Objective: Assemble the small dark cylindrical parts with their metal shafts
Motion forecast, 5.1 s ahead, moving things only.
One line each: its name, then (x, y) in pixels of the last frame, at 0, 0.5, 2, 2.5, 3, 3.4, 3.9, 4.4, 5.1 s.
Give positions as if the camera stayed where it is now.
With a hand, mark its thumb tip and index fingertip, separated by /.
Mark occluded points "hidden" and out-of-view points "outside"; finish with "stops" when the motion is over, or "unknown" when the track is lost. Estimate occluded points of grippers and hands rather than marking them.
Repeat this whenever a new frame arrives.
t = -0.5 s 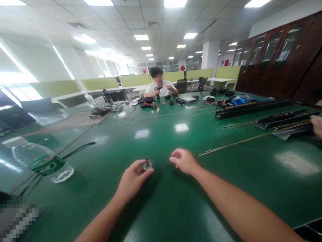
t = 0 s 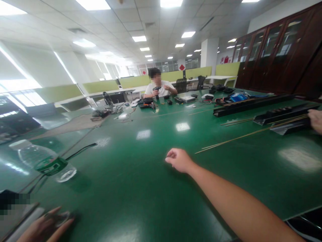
small dark cylindrical part with metal shaft: (116, 184) (61, 221) (61, 221) (88, 196) (104, 182) (159, 163) (160, 164) stops
right hand: (167, 160)/(167, 158) (166, 165)/(169, 164) (165, 174)/(165, 171) (165, 174)/(165, 171) (164, 175)/(165, 172) (170, 166)/(167, 161) (169, 168)/(165, 161) (167, 168)/(164, 164) (166, 168)/(165, 168)

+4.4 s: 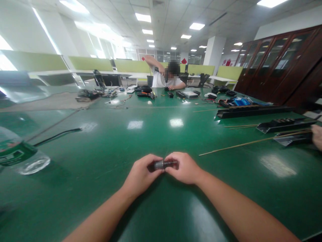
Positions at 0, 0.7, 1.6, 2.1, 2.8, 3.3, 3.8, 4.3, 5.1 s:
small dark cylindrical part with metal shaft: (159, 165) (160, 166) (160, 167) (160, 166) (158, 165) (158, 164) (157, 163) (155, 162) (152, 161)
left hand: (163, 169)/(163, 163) (164, 169)/(164, 163) (163, 170)/(164, 163) (162, 169)/(163, 163) (162, 168)/(162, 161) (162, 167)/(161, 161) (161, 167)/(161, 159) (160, 166)/(159, 158) (155, 165)/(156, 157)
right hand: (168, 170)/(165, 164) (166, 169)/(165, 168) (167, 169)/(167, 169) (168, 169)/(168, 168) (167, 167)/(166, 165) (167, 165)/(165, 162) (168, 164)/(166, 162) (168, 163)/(167, 161) (170, 162)/(168, 160)

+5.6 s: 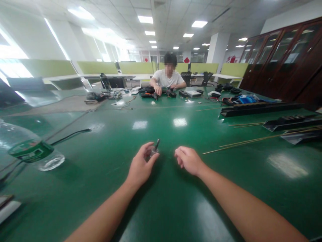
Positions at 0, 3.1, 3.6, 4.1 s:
small dark cylindrical part with metal shaft: (153, 151) (45, 221) hidden hidden
right hand: (177, 150)/(176, 158) (166, 173)/(167, 169) stops

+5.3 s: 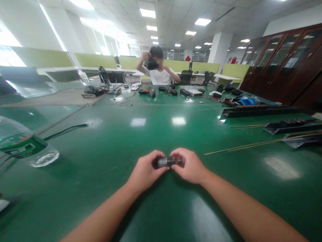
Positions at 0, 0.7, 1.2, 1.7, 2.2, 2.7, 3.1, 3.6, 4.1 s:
small dark cylindrical part with metal shaft: (163, 162) (164, 163) (164, 163) (164, 163) (163, 162) (162, 161) (160, 159) (158, 158) (154, 154)
left hand: (167, 167)/(166, 161) (167, 167)/(166, 162) (167, 166)/(166, 162) (167, 166)/(166, 162) (166, 166)/(165, 161) (165, 165)/(164, 160) (164, 163)/(162, 158) (163, 162)/(161, 158) (160, 157)/(154, 153)
right hand: (174, 167)/(170, 158) (172, 167)/(169, 164) (172, 166)/(170, 164) (172, 166)/(170, 164) (173, 166)/(171, 163) (172, 164)/(170, 162) (173, 162)/(171, 160) (174, 161)/(173, 159) (178, 148)/(178, 150)

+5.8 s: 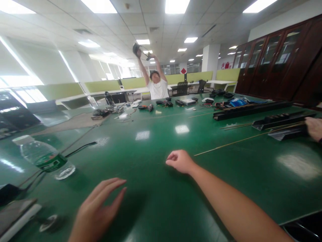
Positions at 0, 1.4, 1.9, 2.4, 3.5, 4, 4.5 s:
small dark cylindrical part with metal shaft: (48, 223) (48, 223) (91, 189) (117, 169) (159, 162) stops
right hand: (167, 163)/(167, 161) (163, 174)/(163, 169) (163, 174)/(162, 169) (163, 174)/(163, 169) (167, 167)/(164, 160) (165, 165)/(163, 161) (164, 165)/(163, 163)

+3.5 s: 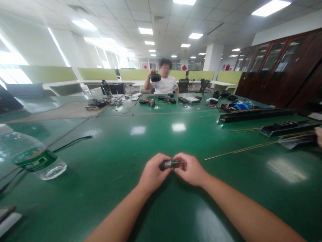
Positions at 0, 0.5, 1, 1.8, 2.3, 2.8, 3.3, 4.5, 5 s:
small dark cylindrical part with metal shaft: (168, 164) (167, 164) (168, 166) (167, 165) (167, 164) (166, 164) (164, 161) (138, 166) hidden
left hand: (170, 168)/(171, 163) (171, 166)/(171, 162) (171, 168)/(172, 164) (171, 167)/(171, 163) (170, 167)/(170, 162) (169, 166)/(169, 162) (167, 165)/(167, 159) (145, 171)/(141, 163) unknown
right hand: (177, 171)/(173, 162) (174, 169)/(172, 164) (174, 169)/(172, 166) (175, 168)/(173, 166) (175, 166)/(174, 165) (175, 165)/(175, 164) (176, 162)/(176, 161) (183, 149)/(183, 160) (183, 150)/(186, 162)

